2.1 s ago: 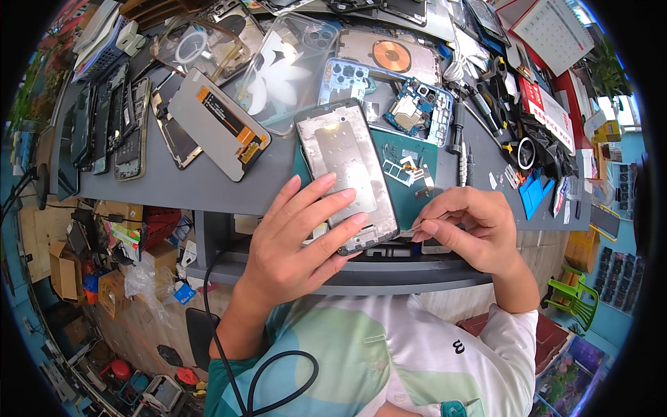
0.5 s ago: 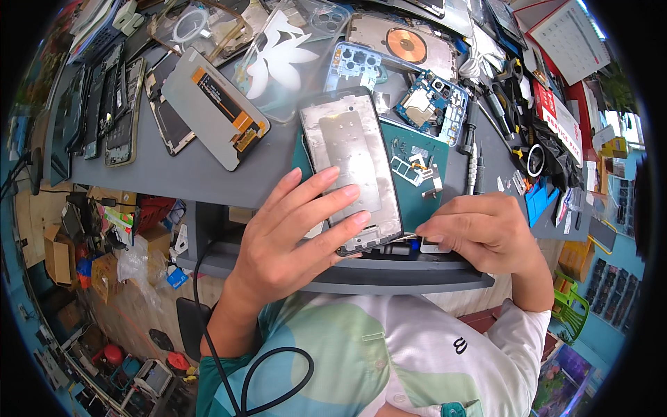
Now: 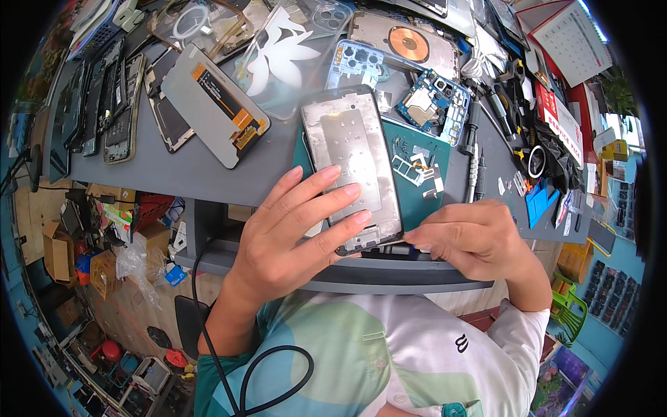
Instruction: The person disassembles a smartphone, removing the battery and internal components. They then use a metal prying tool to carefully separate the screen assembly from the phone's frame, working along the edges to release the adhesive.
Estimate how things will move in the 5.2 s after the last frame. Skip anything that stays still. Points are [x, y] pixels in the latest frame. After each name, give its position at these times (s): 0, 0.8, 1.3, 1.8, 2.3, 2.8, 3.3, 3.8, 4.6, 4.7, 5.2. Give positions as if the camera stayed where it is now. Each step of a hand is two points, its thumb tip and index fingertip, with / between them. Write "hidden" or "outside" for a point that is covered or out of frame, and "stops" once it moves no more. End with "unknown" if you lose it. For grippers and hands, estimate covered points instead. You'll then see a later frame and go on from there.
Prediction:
thin metal pry tool: [398, 241] [383, 246] [368, 251] [379, 249] [378, 249] [369, 250] [408, 243] [399, 217] [395, 218] [394, 217] [362, 292]
left hand: [335, 244]/[360, 219] [345, 249]/[361, 217] [345, 243]/[365, 216] [346, 245]/[367, 219] [346, 246]/[368, 219] [340, 242]/[366, 218] [345, 254]/[360, 231] [332, 252]/[341, 254] [335, 249]/[328, 247] [309, 245]/[301, 248] [351, 302]/[340, 284]
right hand: [432, 242]/[417, 233] [421, 249]/[399, 239] [414, 256]/[388, 245] [415, 257]/[392, 245] [413, 255]/[388, 245] [411, 255]/[386, 244] [429, 246]/[419, 237] [422, 224]/[413, 215] [417, 228]/[410, 220] [417, 228]/[410, 220] [406, 294]/[387, 288]

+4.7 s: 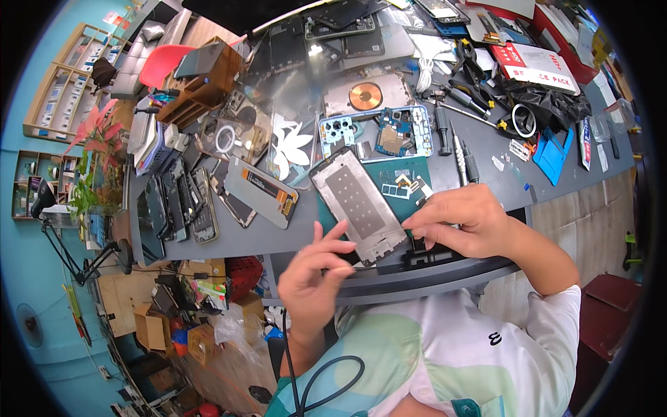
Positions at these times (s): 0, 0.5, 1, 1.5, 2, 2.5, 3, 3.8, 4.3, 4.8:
thin metal pry tool: [397, 228] [394, 293] [406, 248] [404, 250] [399, 251] [407, 248] [399, 253] [391, 258] [435, 238] [424, 238]
left hand: [342, 264]/[339, 268] [391, 305]/[378, 291] [380, 269]/[372, 244] [377, 270]/[380, 238] [376, 268]/[380, 237] [376, 268]/[380, 238] [375, 268]/[376, 238] [378, 267]/[378, 239] [374, 269]/[379, 262] [381, 269]/[373, 269]
right hand: [421, 231]/[410, 226] [431, 287]/[407, 283] [431, 247]/[417, 243] [427, 246]/[413, 243] [421, 249]/[405, 243] [430, 243]/[411, 242] [431, 247]/[410, 245] [425, 251]/[405, 249] [462, 232]/[448, 228] [447, 233]/[437, 231]

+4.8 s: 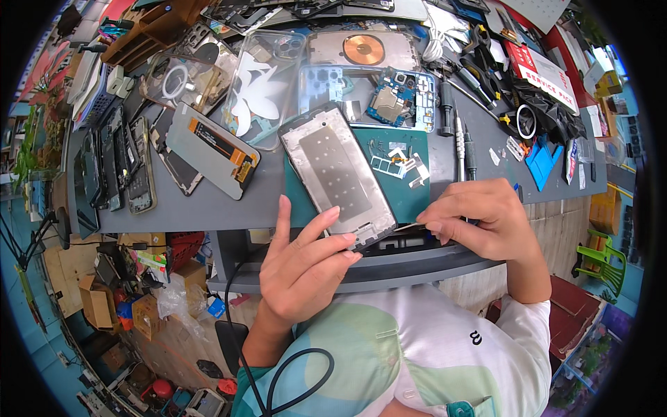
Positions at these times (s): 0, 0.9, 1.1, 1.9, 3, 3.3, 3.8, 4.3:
thin metal pry tool: [411, 225] [407, 222] [409, 222] [386, 238] [402, 231] [403, 231] [361, 252] [357, 260]
left hand: [354, 255]/[347, 257] [353, 256]/[352, 236] [353, 257]/[352, 237] [356, 254]/[337, 229] [362, 257]/[340, 226] [361, 257]/[343, 226] [357, 254]/[339, 227] [344, 251]/[342, 219]
right hand: [437, 223]/[427, 219] [435, 219]/[423, 219] [439, 220]/[425, 218] [430, 229]/[410, 229] [432, 233]/[412, 229] [433, 231]/[415, 229] [396, 261]/[374, 248] [385, 284]/[369, 261]

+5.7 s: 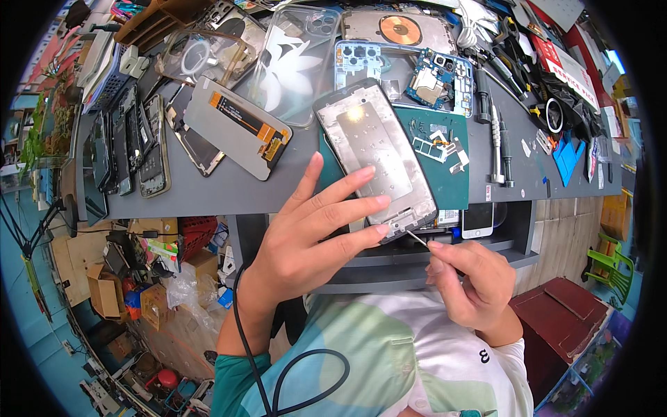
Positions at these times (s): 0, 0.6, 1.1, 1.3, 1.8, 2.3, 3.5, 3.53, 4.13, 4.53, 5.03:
thin metal pry tool: [421, 241] [410, 239] [401, 243] [403, 240] [399, 262] [416, 236] [389, 245] [389, 245] [386, 244] [386, 247] [383, 240]
left hand: [365, 248]/[382, 230] [376, 238]/[366, 227] [376, 247]/[373, 228] [381, 235]/[369, 219] [381, 269]/[373, 250] [367, 250]/[347, 230] unknown
right hand: [435, 265]/[431, 242] [429, 257]/[424, 240] [423, 256]/[415, 241] [424, 254]/[416, 240] [422, 270]/[413, 257] [437, 260]/[429, 237] [409, 269]/[403, 242] [409, 269]/[402, 242] [406, 272]/[398, 244] [406, 275]/[399, 248] [402, 268]/[394, 239]

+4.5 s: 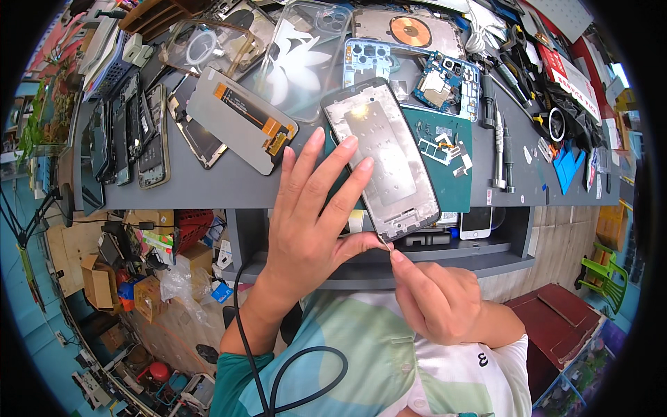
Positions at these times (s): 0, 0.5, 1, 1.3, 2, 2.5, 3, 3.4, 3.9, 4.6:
thin metal pry tool: [387, 246] [383, 239] [380, 233] [380, 232] [380, 235] [420, 222] [420, 202] stops
left hand: [387, 243]/[365, 164] [388, 243]/[366, 164] [388, 241]/[365, 164] [388, 241]/[365, 164] [387, 240]/[367, 165] [383, 246]/[377, 184] [369, 236]/[373, 219] [376, 232]/[366, 221] [365, 242]/[374, 222] [380, 237]/[366, 222]
right hand: [405, 275]/[400, 248] [402, 268]/[396, 239] [400, 266]/[390, 234] [400, 268]/[391, 233] [402, 268]/[392, 233] [434, 251]/[428, 223] [436, 223]/[431, 207] [438, 219]/[431, 203] stops

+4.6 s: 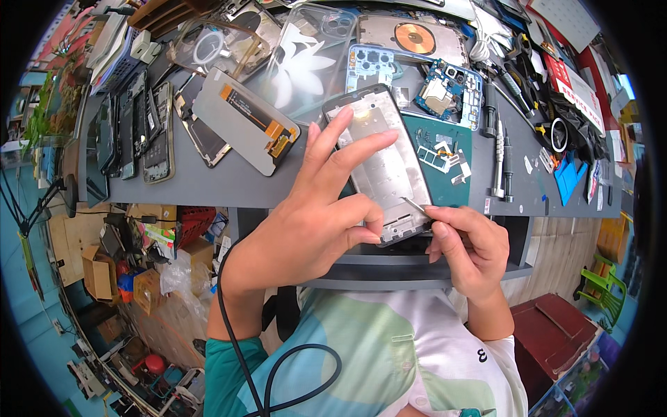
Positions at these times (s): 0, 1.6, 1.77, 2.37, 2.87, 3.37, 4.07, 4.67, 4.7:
left hand: [377, 241]/[364, 226] [370, 220]/[345, 208] [337, 254]/[322, 230] [355, 244]/[373, 244] [365, 258]/[364, 247] [372, 244]/[391, 241] [377, 273]/[372, 261] [377, 247]/[393, 246] [378, 248]/[393, 245]

